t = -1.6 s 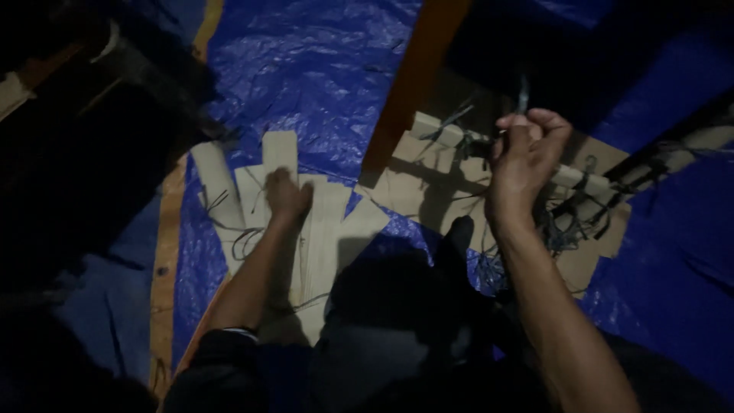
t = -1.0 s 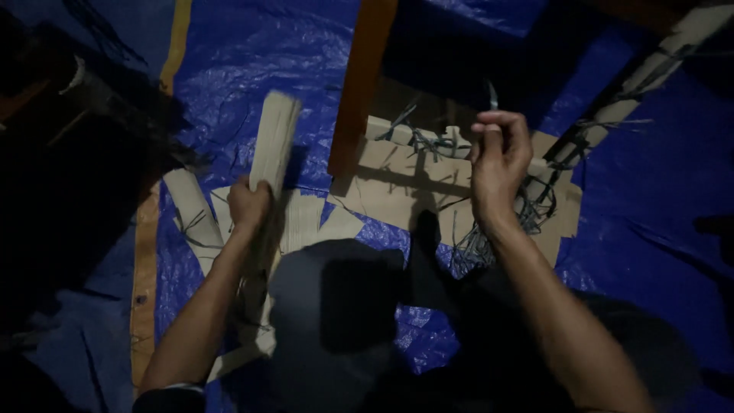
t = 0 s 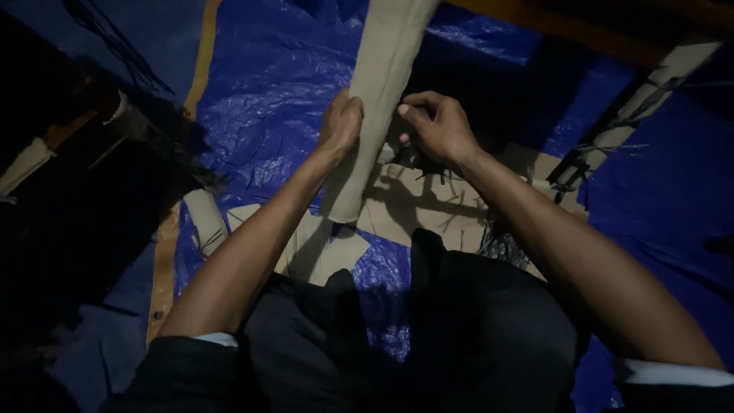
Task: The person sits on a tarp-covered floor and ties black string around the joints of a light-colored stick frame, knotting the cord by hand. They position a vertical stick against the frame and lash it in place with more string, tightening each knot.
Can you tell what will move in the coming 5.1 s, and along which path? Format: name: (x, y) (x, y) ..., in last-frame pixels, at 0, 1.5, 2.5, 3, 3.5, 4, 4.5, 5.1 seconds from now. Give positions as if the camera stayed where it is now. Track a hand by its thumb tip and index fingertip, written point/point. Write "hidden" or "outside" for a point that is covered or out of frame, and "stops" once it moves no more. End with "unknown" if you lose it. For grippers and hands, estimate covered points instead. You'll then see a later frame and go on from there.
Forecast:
long folded cardboard strip: (376, 101) (380, 103) (384, 86) (386, 87) (390, 86) (382, 99) (382, 98) (385, 92)
black string piece: hidden (420, 98) (405, 100) (406, 97) (407, 94) (408, 92) (353, 70) (360, 86)
left hand: (355, 100)/(360, 101) (381, 110)/(368, 72) (394, 101)/(363, 63) (401, 101)/(371, 60) (394, 108)/(371, 62) (365, 64)/(376, 87) (365, 63)/(360, 70) (373, 80)/(368, 72)
right hand: (402, 109)/(405, 104) (401, 91)/(409, 90) (415, 91)/(412, 90) (409, 88)/(397, 89) (383, 83)/(393, 74) (378, 84)/(388, 71) (377, 90)/(411, 88) (399, 89)/(421, 85)

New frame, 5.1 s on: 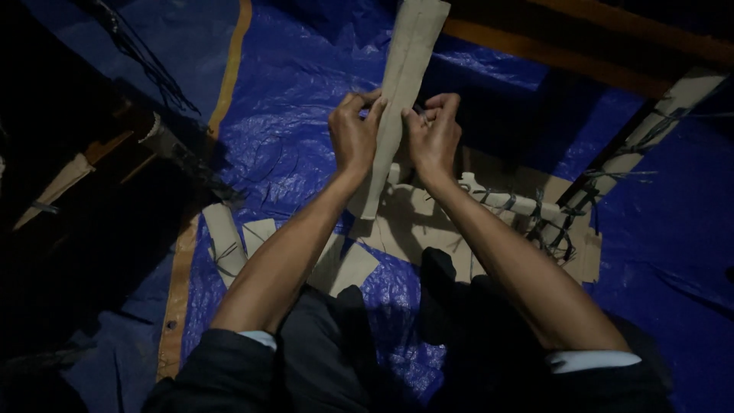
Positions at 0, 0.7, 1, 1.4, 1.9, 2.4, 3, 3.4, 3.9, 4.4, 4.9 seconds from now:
black string piece: (369, 106) (374, 101) (376, 93) (386, 94) (400, 96) (393, 118) (391, 105) (394, 103) (394, 104) (388, 98) (385, 106)
left hand: (381, 101)/(377, 93) (379, 104)/(377, 95) (382, 112)/(378, 106) (392, 107)/(390, 97) (372, 104)/(380, 92) (383, 85)/(374, 99) (381, 91)/(385, 103) (379, 84)/(380, 82) (363, 78)/(366, 75) (357, 87)/(361, 88) (379, 94)/(382, 90)
right hand: (406, 108)/(427, 105) (388, 105)/(388, 100) (389, 97)/(387, 94) (396, 117)/(383, 101) (387, 102)/(382, 102) (390, 110)/(393, 100) (394, 107)/(396, 101) (394, 107)/(398, 102) (407, 116)/(410, 111) (405, 94)/(405, 94) (387, 88)/(389, 89)

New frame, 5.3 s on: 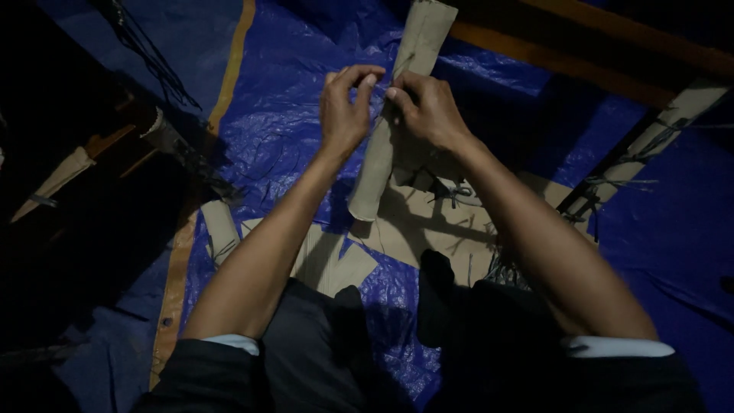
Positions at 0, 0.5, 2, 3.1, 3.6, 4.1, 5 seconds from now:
black string piece: (393, 87) (393, 92) (400, 100) (395, 105) stops
left hand: (376, 80)/(381, 75) (388, 105)/(389, 93) (393, 101)/(395, 92) (379, 86)/(377, 87) (374, 84)/(374, 83) (375, 93)/(373, 71) (309, 180)/(310, 162)
right hand: (390, 92)/(393, 96) (397, 93)/(398, 95) (402, 101)/(411, 94) (408, 117)/(412, 101) (407, 120)/(411, 101) (409, 128)/(408, 99) (406, 121)/(419, 97)

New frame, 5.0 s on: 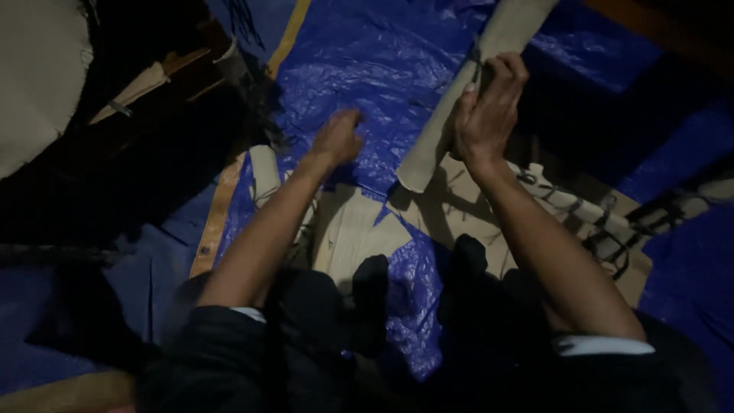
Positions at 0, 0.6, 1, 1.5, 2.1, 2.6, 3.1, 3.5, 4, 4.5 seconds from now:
black string piece: hidden (319, 174) (349, 89) (464, 47) (498, 71) (499, 44) (507, 37) (485, 35) (486, 25) (480, 27)
left hand: (355, 135)/(358, 117) (341, 190)/(330, 173) (353, 98)/(350, 90) (445, 47)/(461, 29) (443, 39)/(445, 50) outside (463, 13)/outside (481, 34)/(487, 20) (470, 21)/(468, 2) (488, 32)/(490, 11)
right hand: (469, 84)/(489, 59) (452, 84)/(482, 54) (452, 81)/(479, 53) (480, 46)/(469, 56) (508, 67)/(514, 74) (510, 43)/(508, 46) (517, 41)/(520, 40) (493, 34)/(498, 29) (495, 35)/(496, 24) (486, 48)/(473, 17)

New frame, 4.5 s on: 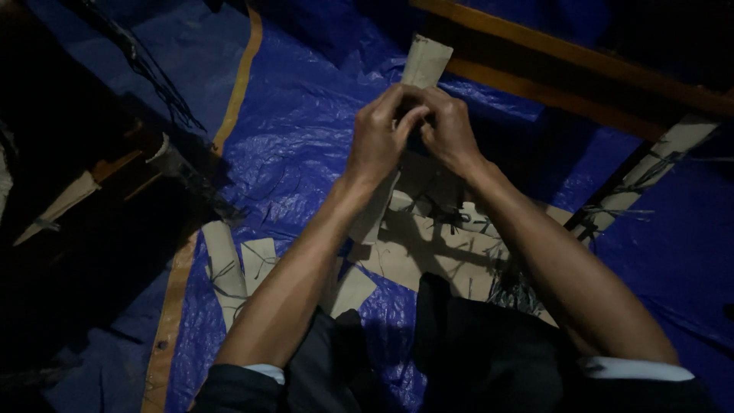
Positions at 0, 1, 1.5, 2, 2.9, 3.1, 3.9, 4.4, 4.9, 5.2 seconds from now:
black string piece: (413, 103) (404, 106) (403, 103) (396, 99) (399, 90) (403, 92) (401, 99) (403, 96) (408, 95) (409, 98)
left hand: (420, 108)/(418, 93) (401, 91)/(399, 110) (389, 87)/(394, 91) (382, 93)/(384, 97) (396, 94)/(392, 91) (398, 102)/(393, 87) (396, 105)/(398, 91) (402, 102)/(397, 94) (400, 102)/(412, 82) (404, 100)/(410, 90)
right hand: (421, 118)/(405, 95) (418, 104)/(415, 97) (426, 126)/(423, 106) (407, 92)/(411, 88) (403, 100)/(403, 90) (405, 96)/(404, 89) (406, 105)/(407, 98) (421, 104)/(414, 92) (423, 102)/(420, 91) (422, 103)/(421, 93)

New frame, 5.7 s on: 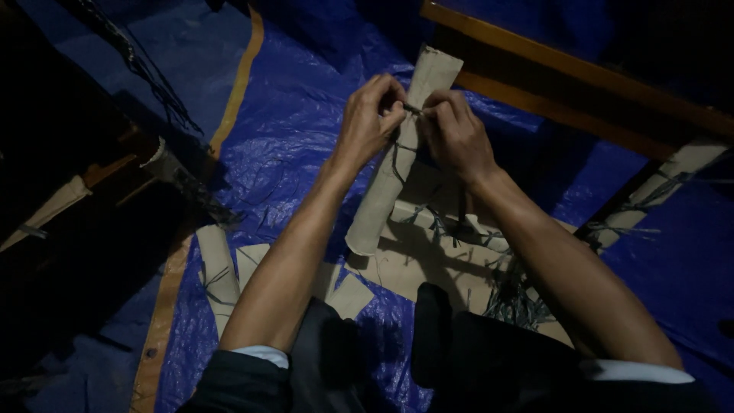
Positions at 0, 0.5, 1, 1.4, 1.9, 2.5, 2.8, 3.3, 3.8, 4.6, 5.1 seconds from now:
black string piece: (413, 110) (435, 102) stops
bunch of black strings: (248, 323) (248, 323) (248, 323) (248, 323) (243, 311) (342, 198) (393, 166) (488, 168) (493, 169) (459, 150) (448, 158)
left hand: (400, 102)/(399, 96) (365, 112)/(366, 93) (288, 221)/(285, 204) (288, 287)/(272, 285) (272, 307)/(265, 299) (330, 177)/(326, 195) (373, 132)/(380, 154) (439, 167)/(446, 160) (426, 160)/(426, 167) (416, 122)/(440, 141) (386, 105)/(407, 110)
right hand: (423, 120)/(430, 111) (453, 137)/(464, 116) (478, 133)/(474, 111) (454, 134)/(449, 116) (418, 163)/(414, 154) (457, 163)/(448, 166) (442, 172)/(425, 179) (449, 141)/(429, 156) (452, 150)/(439, 166) (435, 157)/(423, 166) (435, 166)/(419, 180)

